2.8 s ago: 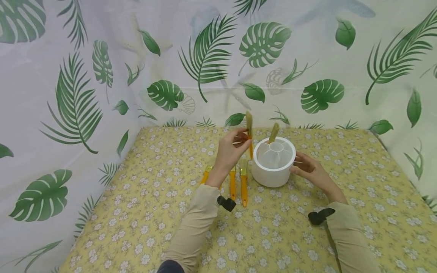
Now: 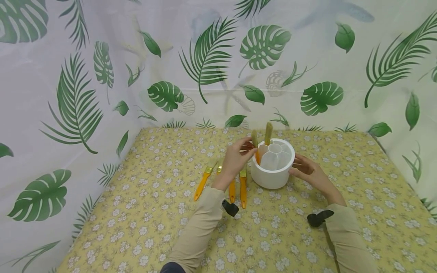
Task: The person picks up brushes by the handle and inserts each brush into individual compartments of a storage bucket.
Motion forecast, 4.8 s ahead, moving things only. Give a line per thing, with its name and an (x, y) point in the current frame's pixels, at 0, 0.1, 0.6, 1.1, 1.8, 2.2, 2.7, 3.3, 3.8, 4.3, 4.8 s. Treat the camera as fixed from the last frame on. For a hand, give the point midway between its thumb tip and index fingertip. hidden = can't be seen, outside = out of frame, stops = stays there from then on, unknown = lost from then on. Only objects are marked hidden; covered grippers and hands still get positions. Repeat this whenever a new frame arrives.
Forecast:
left hand: (259, 144) (259, 145) (255, 145) (250, 146) (242, 148) (236, 150) (231, 153) (225, 156) (222, 159) (221, 163) (218, 167)

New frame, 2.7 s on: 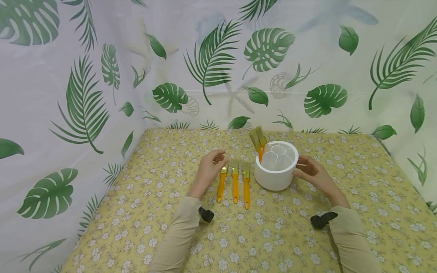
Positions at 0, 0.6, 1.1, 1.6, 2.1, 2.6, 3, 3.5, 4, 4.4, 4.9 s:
orange-handled paintbrush: (207, 181) (207, 181) (207, 181) (207, 181) (204, 180) (205, 179) (205, 179) (204, 176) (206, 177) (207, 174) (209, 170)
left hand: (234, 154) (228, 157) (226, 160) (224, 164) (221, 168) (220, 167) (220, 167) (220, 167) (220, 167) (222, 164) (223, 161)

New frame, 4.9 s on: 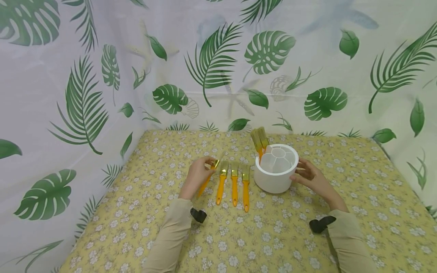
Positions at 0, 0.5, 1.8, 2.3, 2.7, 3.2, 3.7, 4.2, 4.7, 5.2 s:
orange-handled paintbrush: (210, 174) (215, 171) (229, 162) (233, 160) (237, 159) (243, 156) (246, 153) (250, 149) (250, 144) (252, 142)
left hand: (223, 163) (228, 161) (240, 156) (244, 153) (247, 151) (250, 149) (254, 147) (256, 143) (254, 139) (256, 138)

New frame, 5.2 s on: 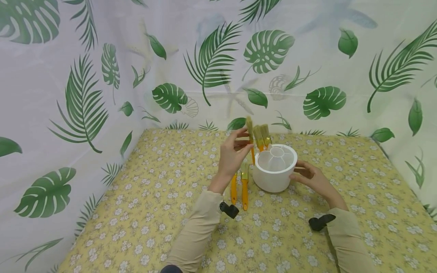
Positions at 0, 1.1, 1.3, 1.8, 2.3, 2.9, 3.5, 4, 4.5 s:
orange-handled paintbrush: (251, 141) (258, 143) (259, 144) (260, 146) (260, 148) (260, 149) (256, 153) stops
left hand: (255, 137) (261, 137) (262, 138) (264, 141) (264, 143) (263, 142) (258, 142) (256, 143) (253, 143)

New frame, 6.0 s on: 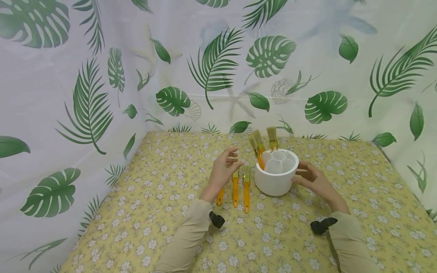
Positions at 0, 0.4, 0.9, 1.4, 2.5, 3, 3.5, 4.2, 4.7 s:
orange-handled paintbrush: (221, 194) (221, 194) (221, 194) (221, 194) (222, 183) (222, 183) (222, 183) (222, 184) (223, 179)
left hand: (246, 154) (243, 156) (240, 159) (239, 162) (233, 172) (232, 174) (232, 175) (231, 174) (233, 170)

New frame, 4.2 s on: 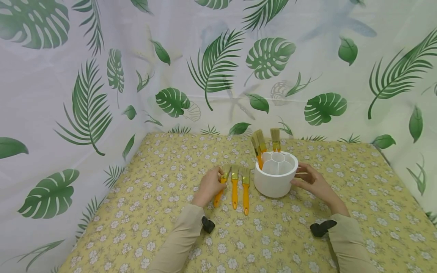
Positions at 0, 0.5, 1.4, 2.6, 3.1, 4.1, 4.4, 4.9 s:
orange-handled paintbrush: (222, 186) (222, 181) (225, 174) (228, 168) (231, 164) (236, 161) (237, 160) (239, 157)
left hand: (231, 176) (232, 171) (234, 166) (236, 161) (238, 159) (242, 156) (244, 155) (245, 153)

